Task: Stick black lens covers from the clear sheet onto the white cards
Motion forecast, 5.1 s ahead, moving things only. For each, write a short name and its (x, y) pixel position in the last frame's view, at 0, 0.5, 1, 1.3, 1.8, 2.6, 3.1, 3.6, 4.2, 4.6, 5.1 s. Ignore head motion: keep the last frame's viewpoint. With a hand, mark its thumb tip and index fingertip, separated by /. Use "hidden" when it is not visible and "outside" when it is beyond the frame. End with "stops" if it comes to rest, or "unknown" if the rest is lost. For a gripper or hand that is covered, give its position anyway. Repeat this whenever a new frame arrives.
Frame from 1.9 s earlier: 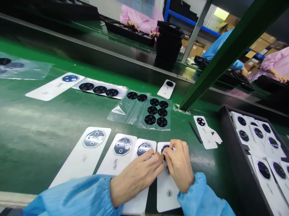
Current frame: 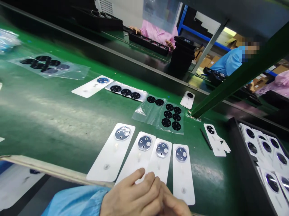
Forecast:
small black pressing tool: (182, 171) (162, 198) (175, 180) (180, 158) (172, 155) (165, 149) hidden hidden hidden hidden hidden
left hand: (155, 196)/(159, 192) (164, 180)/(152, 200) (166, 177)/(160, 191) (153, 165)/(158, 163) (155, 166)/(159, 165) stops

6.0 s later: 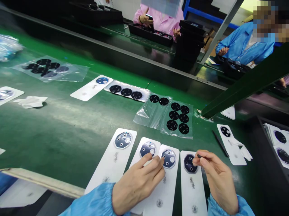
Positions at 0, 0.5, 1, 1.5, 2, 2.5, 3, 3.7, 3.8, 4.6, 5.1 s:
small black pressing tool: (199, 157) (164, 158) (167, 153) (166, 153) (165, 154) (164, 154) (207, 178) (180, 179) (178, 176) (146, 155) (144, 155)
left hand: (158, 170)/(161, 170) (160, 173)/(161, 171) (159, 172)/(162, 170) (160, 172)/(161, 171) (159, 173)/(161, 171) (160, 172)/(161, 170) (139, 193)/(148, 188) (131, 173)/(139, 172) (132, 173)/(140, 172) (134, 173)/(141, 171) (134, 173)/(142, 170)
right hand: (201, 158)/(199, 155) (172, 156)/(166, 159) (172, 155)/(166, 158) (173, 155)/(166, 159) (172, 155)/(165, 160) (174, 152)/(169, 157) (210, 171)/(207, 185) (180, 175)/(180, 178) (179, 174)/(177, 174) (150, 154)/(147, 157) (152, 152)/(145, 157)

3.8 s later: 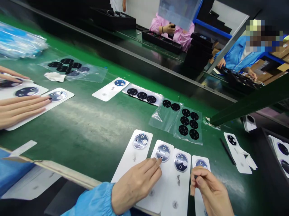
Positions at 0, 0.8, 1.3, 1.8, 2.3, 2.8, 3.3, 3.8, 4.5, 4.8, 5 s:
small black pressing tool: (196, 178) (164, 157) (161, 156) hidden hidden hidden hidden (184, 150) (182, 154) (179, 153) (170, 151)
left hand: (155, 171)/(159, 171) (156, 172)/(160, 171) (157, 172)/(160, 170) (158, 172)/(161, 170) (158, 172)/(160, 170) (158, 172)/(161, 170) (158, 172)/(160, 170) (152, 168)/(156, 168) (153, 164)/(156, 163) stops
right hand: (198, 175)/(194, 176) (168, 156)/(165, 158) (169, 154)/(162, 158) (169, 155)/(163, 159) (169, 155)/(162, 159) (169, 154)/(163, 161) (168, 154)/(163, 161) (188, 150)/(182, 150) (185, 152)/(182, 148) (182, 153)/(181, 153) (171, 152)/(170, 153)

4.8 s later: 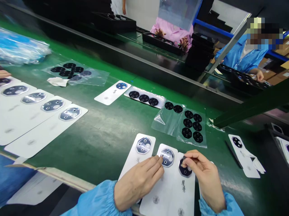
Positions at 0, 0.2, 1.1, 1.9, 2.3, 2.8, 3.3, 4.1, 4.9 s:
small black pressing tool: (184, 158) (174, 155) hidden hidden hidden (183, 149) (159, 165) (144, 148) hidden
left hand: (157, 171)/(161, 168) (158, 170)/(162, 168) (158, 170)/(161, 169) (158, 170)/(161, 170) (158, 170)/(161, 170) (156, 170)/(161, 169) (128, 163)/(136, 162) (130, 164)/(139, 161) (132, 163)/(137, 162)
right hand: (187, 158)/(185, 158) (176, 157)/(174, 157) (170, 152)/(166, 156) (171, 153)/(165, 157) (170, 154)/(164, 160) (185, 149)/(181, 150) (160, 165)/(163, 167) (146, 149)/(145, 150) (148, 147)/(142, 151)

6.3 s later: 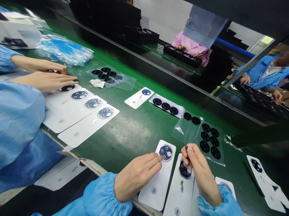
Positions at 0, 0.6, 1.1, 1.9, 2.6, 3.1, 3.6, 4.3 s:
small black pressing tool: (186, 148) (176, 152) (167, 148) hidden hidden hidden hidden (249, 167)
left hand: (159, 165)/(160, 168) (157, 161)/(159, 161) (158, 160)/(160, 162) (158, 160)/(159, 163) (156, 160)/(159, 163) (157, 160)/(159, 163) (158, 161)/(163, 163) unknown
right hand: (190, 145)/(186, 155) (176, 152)/(178, 152) (168, 148)/(169, 148) (168, 147)/(163, 152) (169, 148)/(163, 151) (169, 146)/(163, 150) (244, 165)/(238, 164) (246, 176)/(235, 171)

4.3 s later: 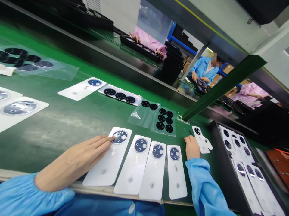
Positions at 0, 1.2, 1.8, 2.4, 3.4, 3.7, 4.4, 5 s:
small black pressing tool: (190, 133) (186, 139) stops
right hand: (188, 141)/(183, 140) (177, 147)/(177, 150) (179, 149)/(176, 149) (180, 152)/(173, 150) (176, 146)/(176, 150) (179, 153)/(178, 156) (169, 150)/(164, 150) (163, 151)/(159, 149)

